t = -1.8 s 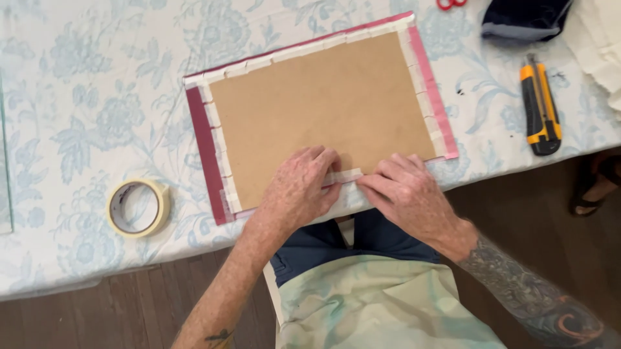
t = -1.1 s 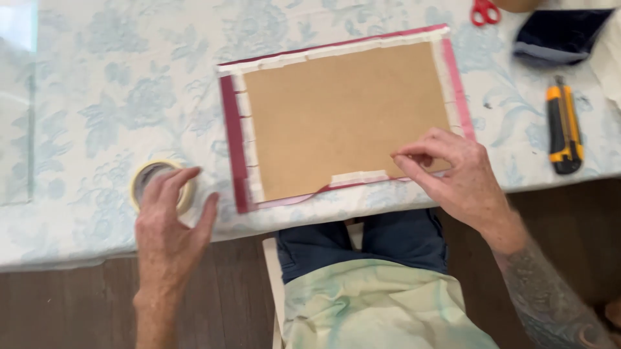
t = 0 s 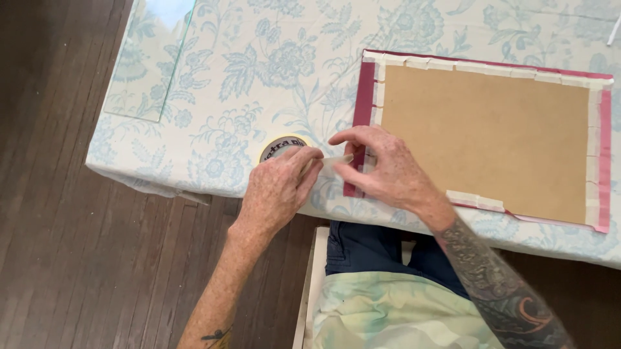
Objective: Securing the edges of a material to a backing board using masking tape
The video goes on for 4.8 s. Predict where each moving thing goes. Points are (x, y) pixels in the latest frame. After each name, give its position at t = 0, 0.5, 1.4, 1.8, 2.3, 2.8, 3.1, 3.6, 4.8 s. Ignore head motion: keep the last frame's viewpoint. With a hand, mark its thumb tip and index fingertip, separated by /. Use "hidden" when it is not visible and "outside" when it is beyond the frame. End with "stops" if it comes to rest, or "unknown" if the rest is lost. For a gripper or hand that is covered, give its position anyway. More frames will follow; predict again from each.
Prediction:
roll of masking tape: (287, 158) (297, 179) (270, 137) (265, 142) stops
short strip of masking tape: (335, 162) (334, 162) (461, 267) (532, 235) (533, 222) (535, 219) (532, 218) (530, 214) (541, 211)
left hand: (319, 165)/(326, 155) (320, 168)/(323, 168) (314, 152)/(296, 111) (533, 248)/(524, 228) (530, 219)/(521, 224) (531, 215)/(516, 222) (523, 216)/(515, 223) (520, 211)/(516, 218) (538, 203)/(529, 210)
right hand: (333, 166)/(329, 143) (323, 169)/(325, 161) (444, 270)/(453, 236) (539, 239)/(541, 238) (543, 225)/(545, 228) (545, 223)/(545, 227) (547, 225)/(543, 226) (546, 219)/(543, 220) (545, 217)/(546, 214)

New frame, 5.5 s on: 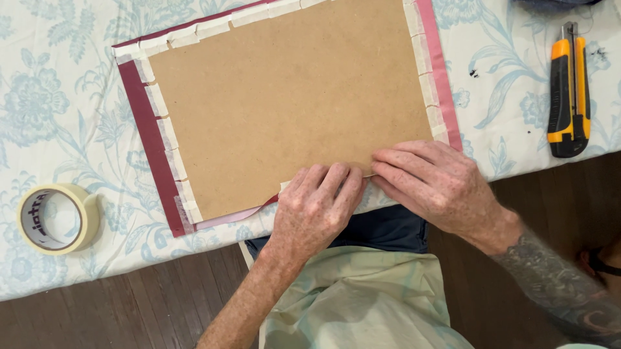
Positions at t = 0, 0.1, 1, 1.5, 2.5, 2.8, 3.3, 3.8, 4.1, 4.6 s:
left hand: (357, 176)/(356, 177) (357, 175)/(355, 173) (358, 177)/(356, 168) (355, 181)/(351, 179) (348, 168)/(340, 161) (346, 164)/(343, 159) (347, 159)/(340, 148) (334, 154)/(343, 154) (334, 159)/(343, 152) (328, 183)/(325, 181)
right hand: (374, 166)/(373, 167) (374, 167)/(373, 168) (373, 178)/(372, 167) (381, 178)/(383, 175) (373, 171)/(384, 165) (366, 173)/(380, 167) (365, 179)/(389, 164) (382, 163)/(390, 154) (374, 165)/(387, 148) (364, 189)/(364, 186)

